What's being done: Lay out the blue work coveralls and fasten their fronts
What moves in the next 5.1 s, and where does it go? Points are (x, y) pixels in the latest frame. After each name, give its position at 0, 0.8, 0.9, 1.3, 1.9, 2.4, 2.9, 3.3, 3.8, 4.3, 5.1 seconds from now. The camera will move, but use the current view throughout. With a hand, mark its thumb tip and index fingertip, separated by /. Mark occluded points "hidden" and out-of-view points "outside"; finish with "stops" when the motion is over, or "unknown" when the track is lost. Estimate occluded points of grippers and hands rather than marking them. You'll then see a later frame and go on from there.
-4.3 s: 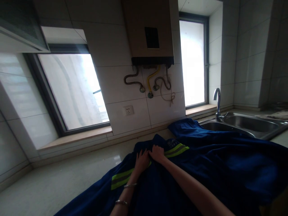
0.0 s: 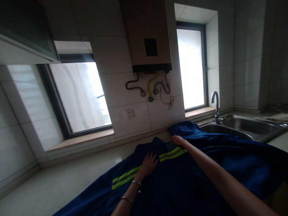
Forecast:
blue work jacket with reflective stripes: (162, 183) (162, 185) (161, 185) (161, 185) (162, 185) (161, 186) (162, 186) (161, 185) (160, 184) (160, 176) (163, 179)

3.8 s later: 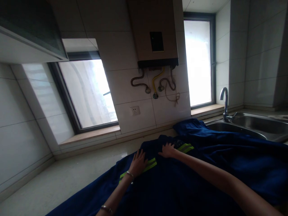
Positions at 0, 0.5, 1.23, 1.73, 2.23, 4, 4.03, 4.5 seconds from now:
blue work jacket with reflective stripes: (166, 180) (165, 172) (169, 175) (173, 184) (171, 185) (175, 187) stops
left hand: (146, 160)/(145, 153) (153, 156)/(153, 150) (165, 166)/(166, 170) (157, 171)/(157, 181) (154, 170)/(154, 180) unknown
right hand: (159, 153)/(164, 146) (160, 148)/(163, 142) (164, 146)/(164, 145) (158, 161)/(158, 157) (156, 165)/(158, 162) (184, 153)/(184, 150) (187, 153)/(186, 151) (171, 173)/(169, 157)

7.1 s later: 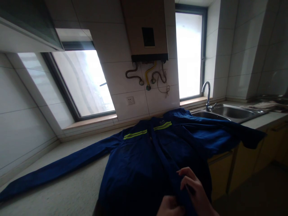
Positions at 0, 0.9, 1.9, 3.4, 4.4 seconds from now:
left hand: (188, 207)/(186, 207) (174, 211)/(176, 193) (159, 178)/(169, 173) (163, 185)/(172, 180) (164, 192)/(172, 183)
right hand: (184, 186)/(183, 193) (195, 182)/(187, 176) (184, 181)/(180, 177) (181, 186)/(176, 180) (182, 182)/(175, 181)

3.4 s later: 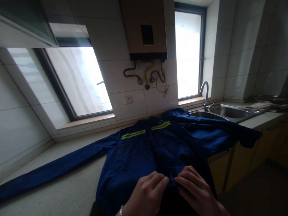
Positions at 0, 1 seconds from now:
left hand: (162, 187)/(171, 182) (163, 194)/(172, 185)

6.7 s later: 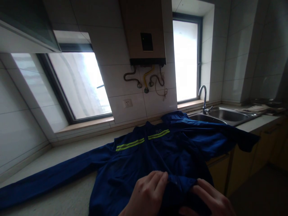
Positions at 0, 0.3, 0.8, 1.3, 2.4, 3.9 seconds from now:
left hand: (165, 185)/(170, 176) (170, 193)/(173, 183) (171, 192)/(172, 189) (170, 189)/(174, 182) (151, 192)/(154, 193) (142, 143)/(142, 139)
right hand: (183, 204)/(191, 192) (185, 188)/(185, 184) (181, 193)/(180, 189) (181, 191)/(174, 189) unknown

